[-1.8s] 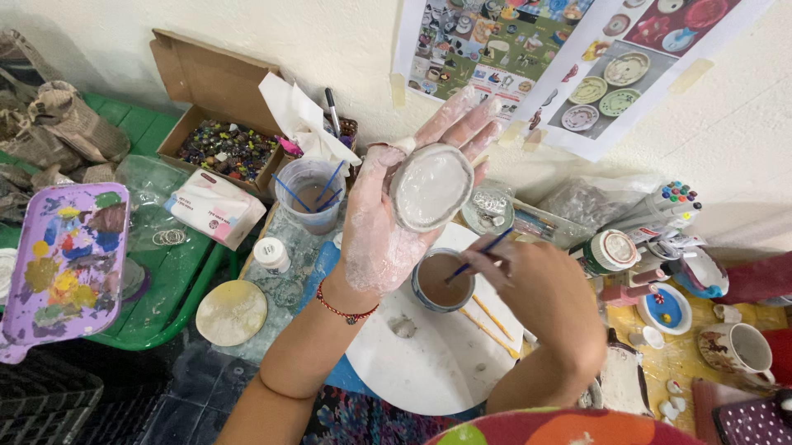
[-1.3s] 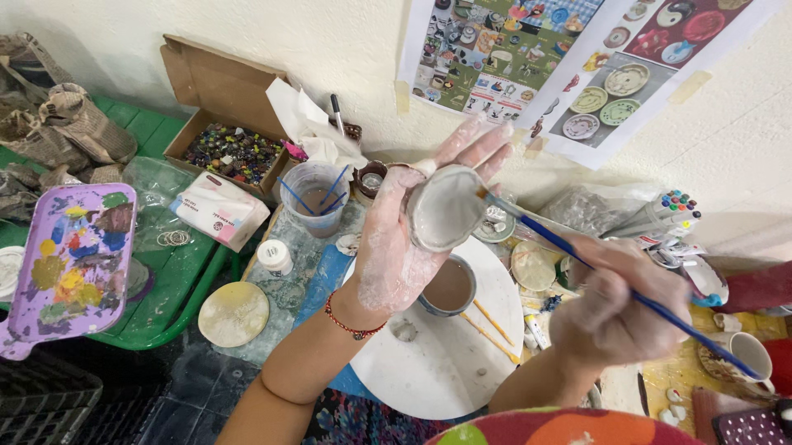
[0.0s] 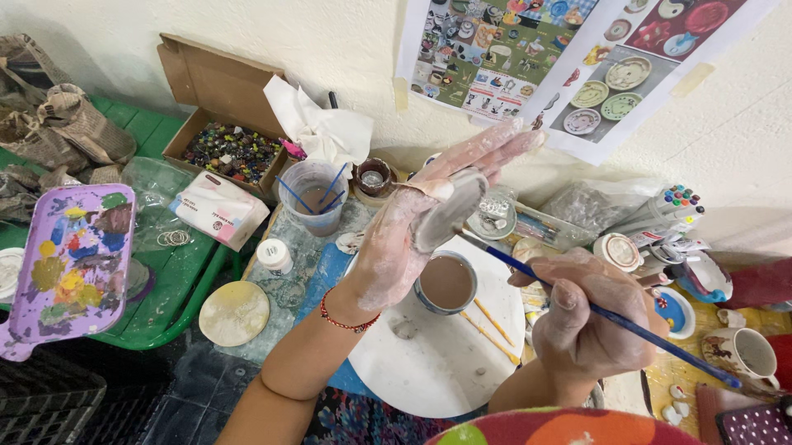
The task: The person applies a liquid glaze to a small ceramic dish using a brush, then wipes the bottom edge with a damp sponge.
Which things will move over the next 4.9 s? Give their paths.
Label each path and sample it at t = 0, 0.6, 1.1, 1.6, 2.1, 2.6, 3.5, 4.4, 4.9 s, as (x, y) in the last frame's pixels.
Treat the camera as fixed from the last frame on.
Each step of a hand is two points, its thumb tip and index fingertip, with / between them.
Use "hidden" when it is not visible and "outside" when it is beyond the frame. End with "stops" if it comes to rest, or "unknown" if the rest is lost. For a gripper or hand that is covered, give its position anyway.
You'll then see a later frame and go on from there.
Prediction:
small grey clay dish: (450, 211) (439, 205) (446, 210) (449, 213) (462, 215) (459, 213) (469, 225) (469, 222) (469, 219)
long blue paintbrush: (596, 308) (590, 317) (591, 308) (584, 307) (572, 333) (588, 332) (573, 325) (647, 320) (587, 331)
left hand: (439, 191)/(501, 135) (422, 185)/(493, 121) (433, 187)/(507, 125) (440, 185)/(508, 130) (427, 158)/(522, 141) (430, 154)/(525, 138) (451, 169)/(543, 159) (460, 173)/(541, 164) (456, 182)/(533, 157)
right hand: (579, 289)/(578, 274) (568, 293)/(577, 275) (582, 301)/(586, 265) (580, 302)/(582, 271) (566, 329)/(563, 297) (571, 321)/(552, 293) (562, 323)/(552, 287) (637, 313)/(611, 285) (579, 331)/(564, 296)

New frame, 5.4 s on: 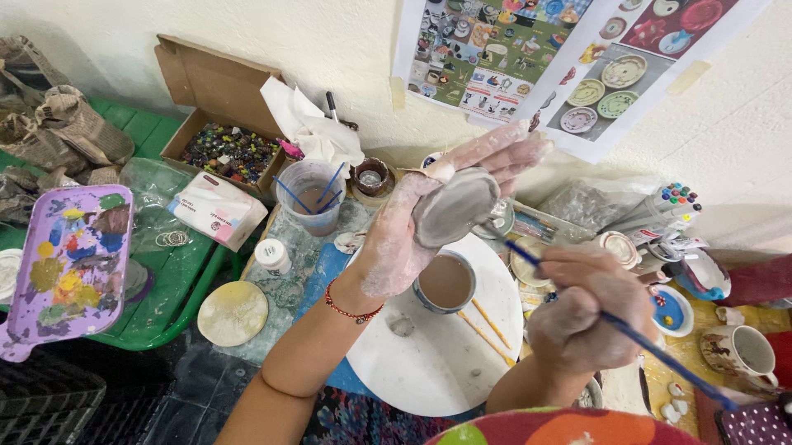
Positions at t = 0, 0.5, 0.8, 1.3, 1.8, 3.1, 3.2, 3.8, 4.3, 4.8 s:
small grey clay dish: (455, 208) (469, 220) (471, 222) (486, 235) (485, 232) (483, 233) (484, 236) (479, 235) (474, 226) (476, 228)
long blue paintbrush: (603, 313) (620, 301) (632, 320) (634, 319) (651, 319) (623, 239) (626, 235) (640, 270) (657, 284) (614, 268)
left hand: (441, 171)/(515, 135) (452, 167)/(538, 153) (459, 170)/(541, 159) (469, 181)/(532, 184) (456, 181)/(490, 184) (450, 158)/(555, 162) (452, 163)/(541, 179) (455, 163)/(554, 170) (446, 161)/(542, 160) (450, 160)/(546, 157)
right hand: (589, 299)/(576, 270) (612, 291)/(586, 269) (610, 310)/(593, 281) (629, 309)/(592, 278) (653, 309)/(621, 279) (673, 242)/(629, 244) (673, 240)/(629, 242) (681, 287)/(657, 264) (716, 304)/(682, 281) (641, 282)/(618, 260)

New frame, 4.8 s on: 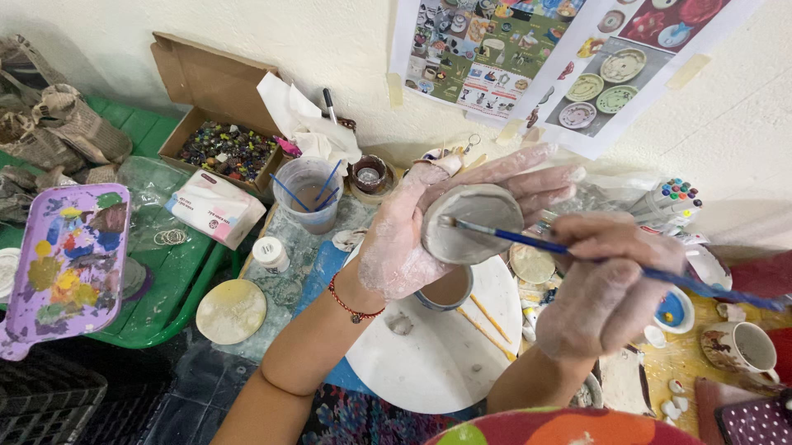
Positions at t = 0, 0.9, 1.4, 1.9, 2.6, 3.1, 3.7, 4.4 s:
small grey clay dish: (473, 224) (469, 217) (466, 216) (457, 211) (458, 212) (458, 215) (462, 225) (468, 231)
long blue paintbrush: (611, 262) (639, 263) (600, 251) (640, 237) (602, 243) (627, 293) (632, 267) (633, 272)
left hand: (445, 154)/(543, 151) (445, 152)/(540, 146) (423, 140)/(533, 142) (418, 145)/(525, 137) (425, 145)/(526, 135) (431, 150)/(532, 144) (444, 160)/(540, 161) (456, 170)/(551, 171)
right hand: (639, 276)/(616, 254) (686, 255)/(654, 248) (627, 245)/(606, 244) (674, 229)/(643, 230) (629, 237)/(602, 235) (670, 294)/(656, 270) (680, 292)/(643, 267) (667, 269)/(639, 260)

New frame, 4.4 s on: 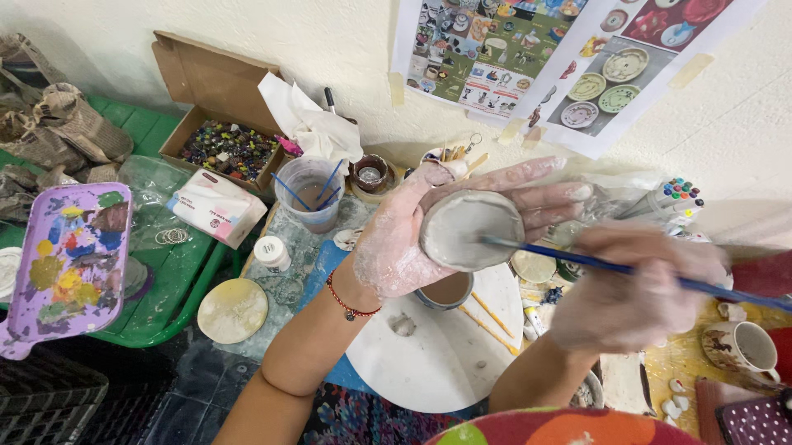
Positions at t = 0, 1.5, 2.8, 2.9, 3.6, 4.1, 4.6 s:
small grey clay dish: (471, 230) (464, 214) (439, 189) (441, 192) (429, 185) (436, 193) (462, 209)
long blue paintbrush: (637, 272) (642, 282) (603, 282) (565, 262) (595, 271) (579, 264) (600, 256)
left hand: (460, 169)/(555, 170) (436, 150)/(535, 141) (362, 138)/(457, 81) (357, 141)/(457, 82) (333, 145)/(428, 70) (338, 154)/(440, 78) (401, 145)/(507, 118)
right hand: (672, 269)/(643, 260) (701, 277)/(672, 277) (612, 273)/(608, 261) (580, 255)/(581, 250) (602, 244)/(600, 249) (591, 240)/(582, 242) (633, 245)/(616, 248)

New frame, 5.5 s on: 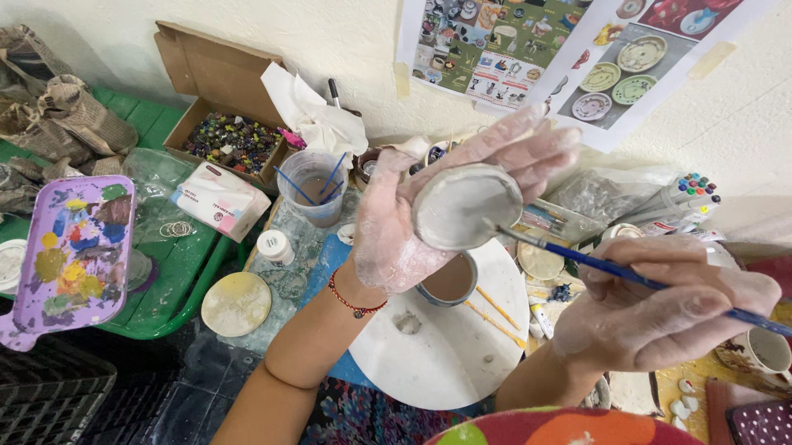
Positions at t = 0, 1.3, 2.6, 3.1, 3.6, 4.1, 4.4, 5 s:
small grey clay dish: (468, 208) (477, 222) (477, 228) (475, 223) (464, 208) (449, 197) (439, 188) (462, 210)
long blue paintbrush: (641, 279) (610, 245) (636, 256) (634, 265) (634, 308) (578, 310) (572, 325) (633, 252)
left hand: (392, 125)/(535, 113) (440, 142)/(557, 143) (439, 149)/(542, 165) (437, 145)/(549, 151) (413, 138)/(520, 118) (394, 138)/(485, 94) (379, 142)/(464, 75) (400, 134)/(529, 123)
right hand: (705, 279)/(668, 263) (649, 230)/(623, 228) (699, 267)/(679, 258) (677, 265)/(666, 256) (658, 307)/(655, 284) (588, 309)/(580, 276) (602, 324)/(584, 280) (687, 237)/(665, 230)

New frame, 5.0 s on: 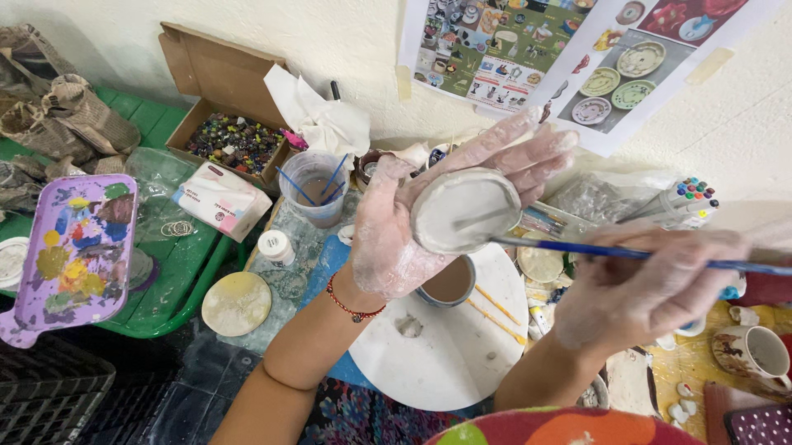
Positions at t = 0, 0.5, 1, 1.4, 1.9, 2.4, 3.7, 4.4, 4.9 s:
small grey clay dish: (465, 211) (462, 210) (465, 212) (470, 225) (472, 231) (472, 229) stops
long blue paintbrush: (636, 255) (623, 253) (640, 284) (618, 277) (625, 291) (620, 257) (622, 277) (644, 277) (653, 277)
left hand: (403, 136)/(532, 124) (417, 134)/(527, 116) (421, 134)/(533, 122) (440, 144)/(554, 146) (450, 156)/(562, 167) (446, 158)/(557, 160) (456, 164)/(554, 157) (449, 169)/(551, 162) (443, 146)/(556, 145)
right hand: (690, 240)/(669, 233) (683, 240)/(650, 235) (709, 290)/(695, 266) (662, 286)/(638, 266) (661, 312)/(652, 289) (670, 239)/(635, 242) (686, 274)/(668, 256) (712, 266)/(687, 257) (718, 273)/(692, 260)

